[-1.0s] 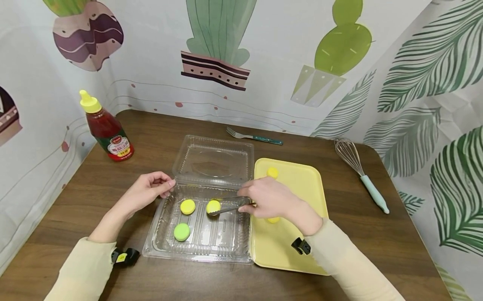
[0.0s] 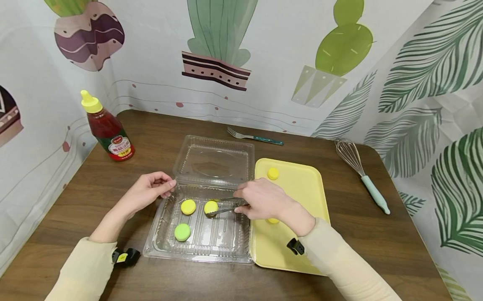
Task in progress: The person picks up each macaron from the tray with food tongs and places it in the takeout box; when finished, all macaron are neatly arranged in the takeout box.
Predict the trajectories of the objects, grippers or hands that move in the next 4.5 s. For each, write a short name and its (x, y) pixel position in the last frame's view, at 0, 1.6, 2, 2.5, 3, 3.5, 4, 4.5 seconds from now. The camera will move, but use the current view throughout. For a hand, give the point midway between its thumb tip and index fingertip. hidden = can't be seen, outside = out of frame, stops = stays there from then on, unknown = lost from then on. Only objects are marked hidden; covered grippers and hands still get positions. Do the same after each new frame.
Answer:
metal food tongs: (232, 205) (239, 203) (254, 196) (281, 194) (294, 205) (296, 213) stops
right hand: (237, 206) (244, 203) (261, 199) (289, 200) (301, 211) (302, 217) (305, 222) (304, 221)

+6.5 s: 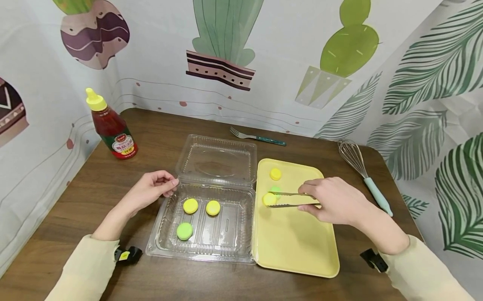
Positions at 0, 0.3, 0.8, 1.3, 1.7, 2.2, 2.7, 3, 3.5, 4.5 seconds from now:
metal food tongs: (294, 200) (285, 196) (265, 197) (250, 206) (239, 215) (232, 222) (230, 223) (230, 223) (231, 224) (236, 219)
yellow macaron: (269, 200) (260, 197) (240, 200) (227, 212) (217, 221) (210, 228) stops
right hand: (302, 205) (293, 201) (273, 202) (257, 209) (247, 215) (240, 223) (239, 225) (239, 226) (239, 226) (241, 219)

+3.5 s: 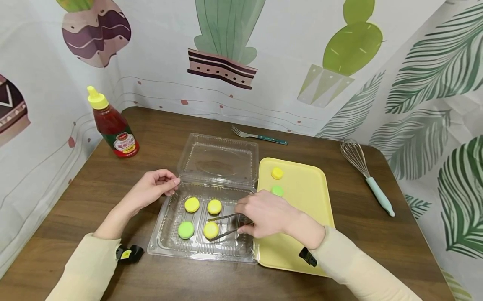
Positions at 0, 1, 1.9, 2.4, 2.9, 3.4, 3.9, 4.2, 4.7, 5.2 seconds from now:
metal food tongs: (232, 223) (238, 218) (256, 199) (279, 181) (289, 178) (297, 186) (300, 193) stops
right hand: (240, 226) (243, 218) (262, 201) (279, 186) (293, 181) (303, 190) (306, 196) stops

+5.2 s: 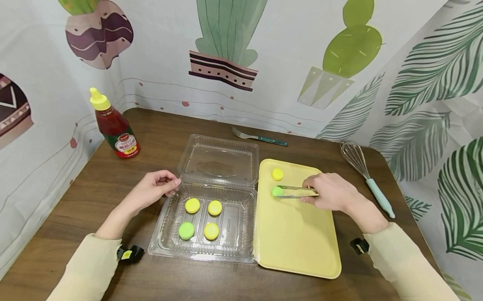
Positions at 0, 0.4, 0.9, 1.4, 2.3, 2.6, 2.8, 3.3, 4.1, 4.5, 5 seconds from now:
metal food tongs: (298, 191) (297, 191) (296, 185) (288, 182) (264, 189) (258, 196) (255, 199) (252, 204) stops
green macaron: (277, 192) (277, 192) (275, 185) (264, 182) (242, 193) (237, 200) (235, 204) (233, 209) stops
right hand: (305, 197) (306, 198) (307, 191) (297, 187) (274, 194) (270, 200) (266, 204) (262, 208) stops

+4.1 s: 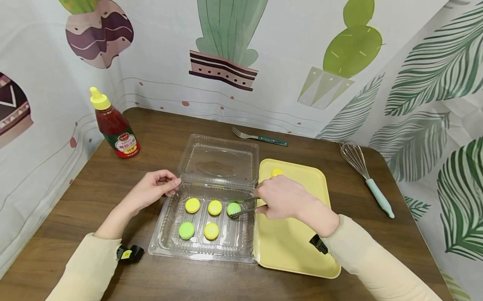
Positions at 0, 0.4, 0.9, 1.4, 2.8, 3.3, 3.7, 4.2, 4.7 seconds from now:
metal food tongs: (251, 205) (251, 205) (252, 205) (255, 201) (297, 169) (299, 170) (296, 171) stops
right hand: (262, 209) (261, 208) (260, 209) (263, 205) (302, 173) stops

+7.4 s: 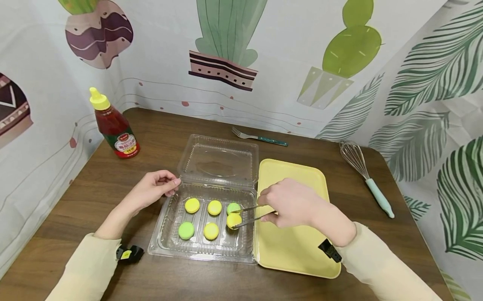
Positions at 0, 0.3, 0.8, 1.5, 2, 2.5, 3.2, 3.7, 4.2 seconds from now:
metal food tongs: (256, 213) (253, 220) (250, 224) (250, 225) (250, 225) (251, 222) (267, 203) (290, 183) (316, 174)
yellow macaron: (234, 221) (233, 228) (232, 233) stops
right hand: (267, 217) (265, 223) (264, 227) (264, 227) (263, 228) (258, 224) (271, 207) (295, 189) (321, 182)

